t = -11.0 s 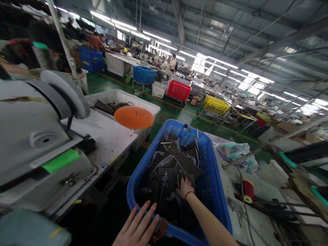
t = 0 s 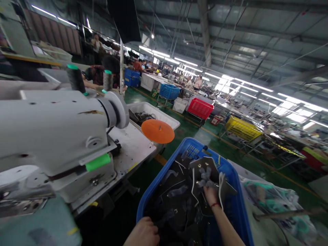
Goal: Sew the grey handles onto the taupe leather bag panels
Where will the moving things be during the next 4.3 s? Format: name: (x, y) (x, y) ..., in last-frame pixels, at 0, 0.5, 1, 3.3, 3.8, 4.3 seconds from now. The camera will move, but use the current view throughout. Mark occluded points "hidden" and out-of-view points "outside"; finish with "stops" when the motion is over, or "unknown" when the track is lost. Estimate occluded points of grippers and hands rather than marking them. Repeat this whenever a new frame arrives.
bunch of taupe leather panels with grey handles: hidden hidden hidden hidden (187, 178) (182, 195)

